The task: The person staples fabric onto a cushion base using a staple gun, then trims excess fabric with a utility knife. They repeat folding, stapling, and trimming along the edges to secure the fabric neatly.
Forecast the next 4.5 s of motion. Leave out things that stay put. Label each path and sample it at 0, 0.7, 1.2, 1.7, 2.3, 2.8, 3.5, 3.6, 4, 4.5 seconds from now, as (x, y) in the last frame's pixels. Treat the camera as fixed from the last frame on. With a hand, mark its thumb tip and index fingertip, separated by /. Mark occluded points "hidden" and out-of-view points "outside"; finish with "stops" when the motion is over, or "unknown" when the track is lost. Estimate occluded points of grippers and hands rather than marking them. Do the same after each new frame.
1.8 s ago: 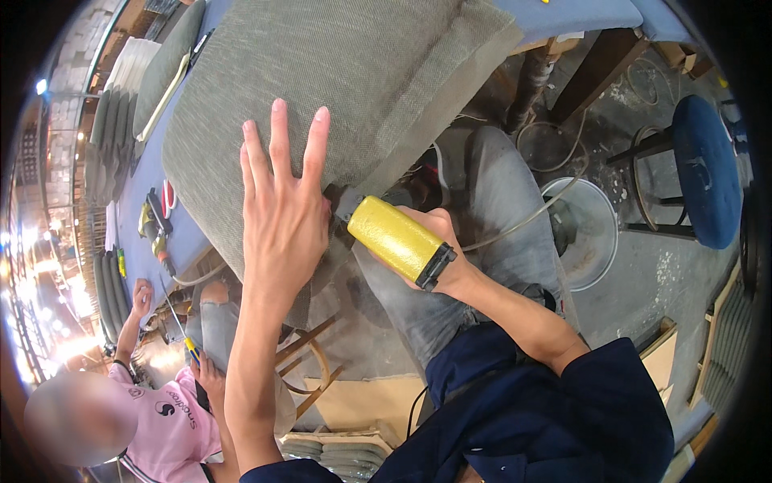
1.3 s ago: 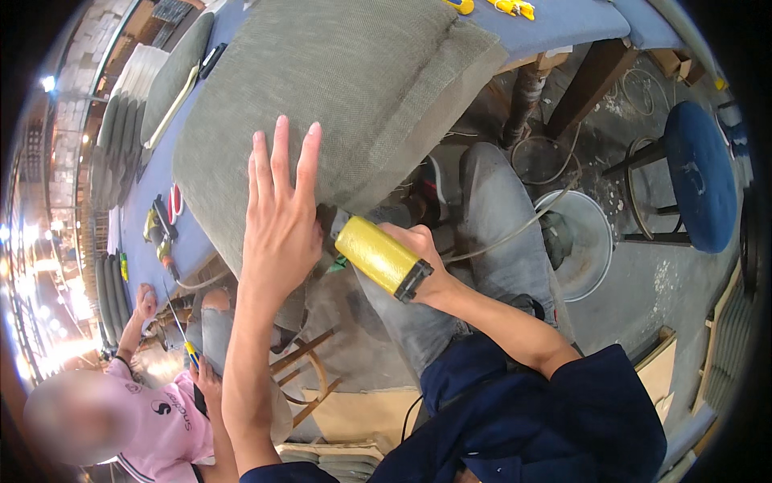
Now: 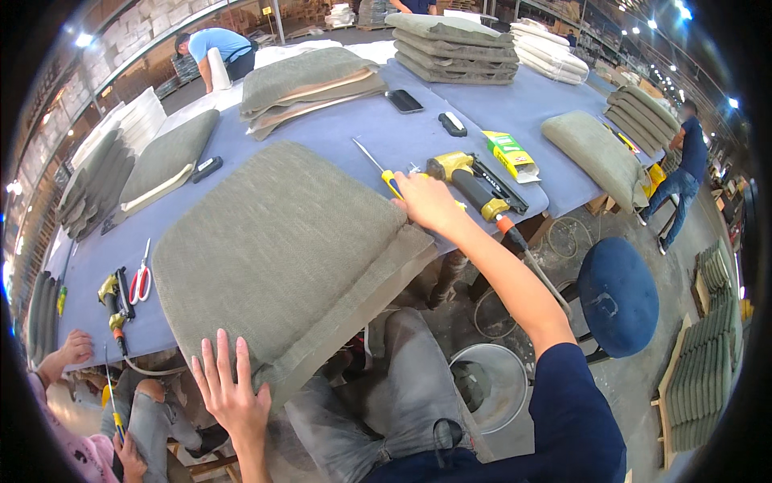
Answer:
long screwdriver with yellow and blue handle: (386, 174) (444, 318) (381, 373) (366, 377) (371, 378) (354, 324) (312, 265) (372, 269) (373, 258) (367, 255)
grey-green fabric-covered cushion: (287, 266) (289, 252) (282, 252) (278, 258) (275, 259) (289, 250) (267, 258) (288, 259) (273, 265) (275, 267)
left hand: (254, 384)/(239, 343) (250, 285)/(206, 225) (238, 221)/(217, 204) (233, 223)/(216, 208) (228, 225)/(214, 211) (231, 239)/(220, 218) (220, 239)/(216, 224) (235, 233)/(229, 217) (228, 231)/(224, 218) (227, 229)/(224, 214)
right hand: (394, 201)/(402, 184) (440, 347)/(448, 330) (401, 401)/(402, 377) (389, 404)/(387, 379) (398, 405)/(394, 380) (368, 343)/(360, 312) (338, 269)/(334, 239) (390, 282)/(391, 247) (390, 270)/(389, 240) (372, 272)/(384, 242)

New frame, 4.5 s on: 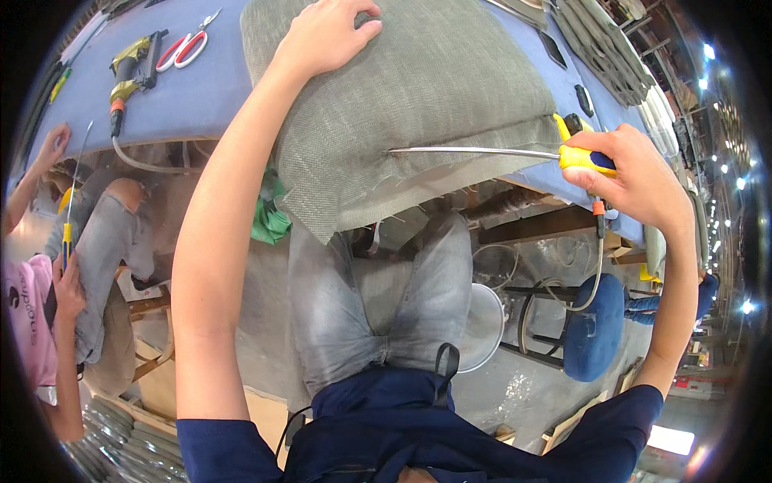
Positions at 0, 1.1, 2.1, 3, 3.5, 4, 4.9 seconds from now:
yellow pneumatic staple gun: (578, 128) (578, 128) (578, 128) (578, 128) (578, 128) (578, 128) (598, 209)
long screwdriver with yellow and blue handle: (537, 153) (464, 62) (481, 208) hidden hidden hidden hidden
grey-green fabric-covered cushion: (398, 97) (409, 95) (420, 77) (420, 77) (420, 77) (420, 77) (405, 92)
left hand: (375, 25)/(373, 11) (356, 22)/(357, 13) (315, 311)/(323, 299) unknown
right hand: (570, 177)/(578, 159) (486, 46)/(485, 29) (525, 168)/(537, 155) (573, 111)/(568, 105) (552, 150)/(545, 143) (537, 85)/(532, 78) (589, 200)/(575, 201)

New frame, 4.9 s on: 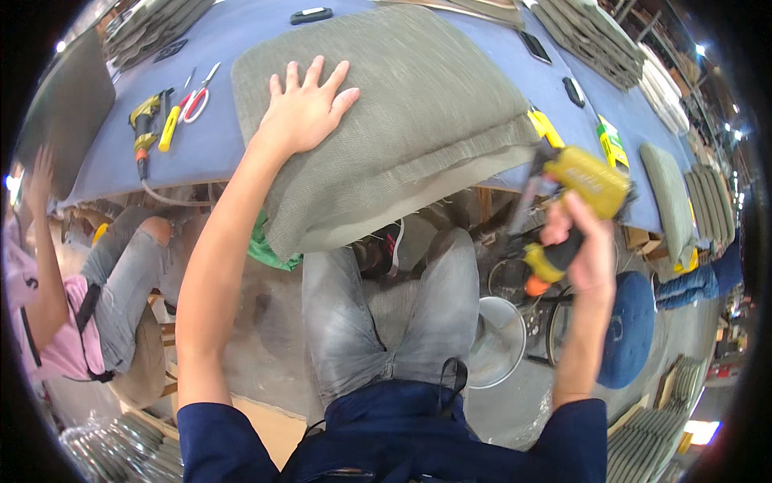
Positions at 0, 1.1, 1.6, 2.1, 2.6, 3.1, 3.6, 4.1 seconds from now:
yellow pneumatic staple gun: (577, 199) (403, 241) (390, 231) (396, 248) (373, 250) (358, 242) (609, 158) (583, 145)
grey-green fabric-covered cushion: (380, 121) (390, 125) (381, 107) (388, 121) (384, 126) (388, 107) (389, 121) (389, 121)
left hand: (351, 96)/(341, 63) (345, 174)/(403, 122) (317, 94)/(309, 57) (340, 177)/(365, 125) (325, 183)/(377, 131) (304, 194)/(349, 116) (357, 322)/(333, 288) (346, 310)/(334, 289)
right hand: (570, 192)/(559, 197) (371, 241)/(382, 226) (358, 238)/(366, 228) (362, 247)/(371, 238) (342, 254)/(353, 234) (331, 254)/(340, 241) (593, 167)/(607, 160) (559, 136)/(568, 130)

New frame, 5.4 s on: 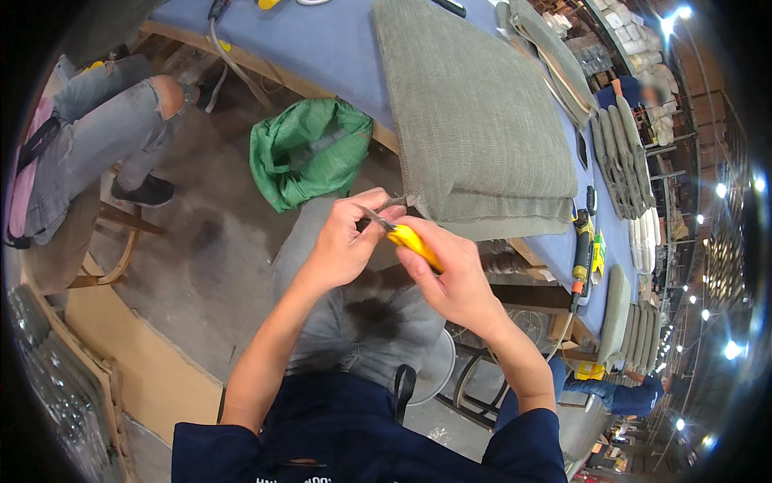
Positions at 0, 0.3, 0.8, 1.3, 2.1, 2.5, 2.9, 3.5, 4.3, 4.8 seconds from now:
yellow utility knife: (410, 242) (441, 228) (438, 222) (430, 216) (438, 219) (433, 219) (423, 209) (417, 206) (521, 241) (577, 175)
grey-green fabric-covered cushion: (476, 121) (477, 123) (476, 121) (473, 121) (475, 121) (473, 121) (476, 125) (475, 128) (485, 144) (494, 136)
left hand: (401, 213)/(375, 224) (410, 220)/(382, 239) (415, 215)/(379, 241) (416, 218)/(385, 241) (403, 194)/(395, 189) (401, 193)/(402, 185) (402, 190)/(400, 190) (399, 189)/(394, 187) (390, 176)/(381, 109) (431, 185)/(440, 129)
right hand: (402, 259)/(400, 220) (443, 238)/(445, 211) (436, 227)/(445, 213) (434, 215)/(443, 209) (434, 219)/(443, 204) (430, 224)/(440, 210) (430, 207)/(437, 202) (423, 205)/(432, 190) (513, 243)/(532, 231) (580, 174)/(587, 173)

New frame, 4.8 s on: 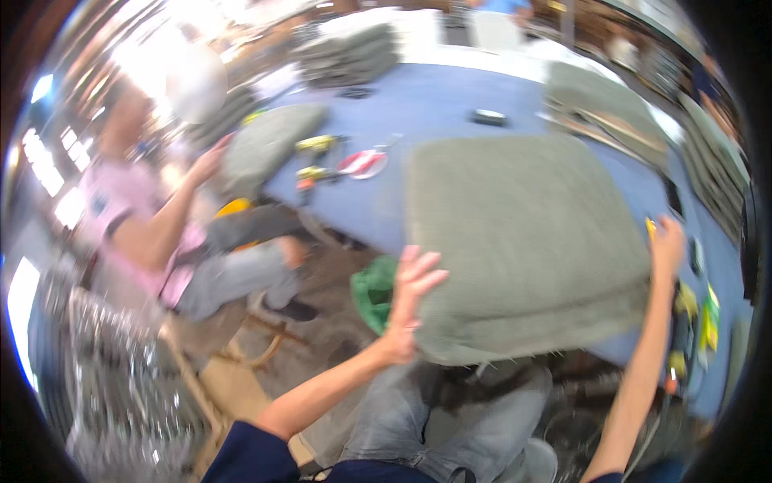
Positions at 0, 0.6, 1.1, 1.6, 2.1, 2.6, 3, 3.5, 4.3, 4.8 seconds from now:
yellow utility knife: (653, 228) (652, 259) stops
left hand: (417, 324)/(443, 271) (476, 350)/(489, 300) (463, 339)/(479, 298) (457, 336)/(470, 315) (446, 323)/(453, 308) (442, 323)/(451, 316) (444, 321)/(456, 314) (441, 328)/(456, 318) (465, 337)/(473, 287) (458, 333)/(462, 286)
right hand: (657, 223)/(664, 217) (475, 353)/(498, 346) (483, 343)/(488, 346) (474, 350)/(477, 341) (478, 339)/(481, 335) (394, 391)/(400, 395) (479, 322)/(462, 353) (463, 337)/(454, 365) (465, 350)/(446, 360) (451, 370)/(459, 374)

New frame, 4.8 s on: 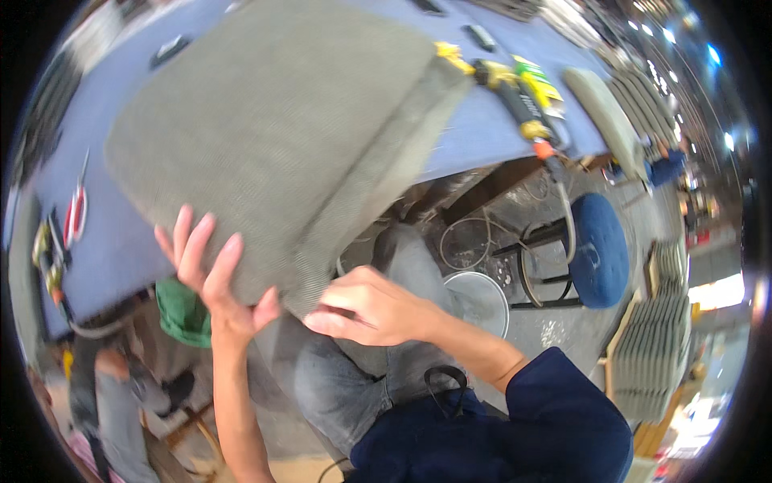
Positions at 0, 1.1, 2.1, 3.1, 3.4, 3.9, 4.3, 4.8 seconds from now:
yellow pneumatic staple gun: (516, 99) (388, 313) (353, 347) (537, 322) (537, 80) (508, 69) (532, 64) (532, 64)
grey-green fabric-covered cushion: (287, 145) (290, 146) (272, 159) (284, 127) stops
left hand: (282, 289)/(234, 237) (277, 262)/(241, 218) (287, 280)/(234, 225) (306, 332)/(246, 314) (325, 357)/(297, 334) (300, 328)/(279, 310) outside (199, 415)/(126, 349)
right hand: (317, 325)/(328, 318) (354, 347)/(352, 336) (328, 357)/(324, 347) (453, 311)/(456, 272) (504, 88)/(516, 67) (478, 75)/(487, 66) (485, 81)/(490, 78) (505, 50)/(512, 41)

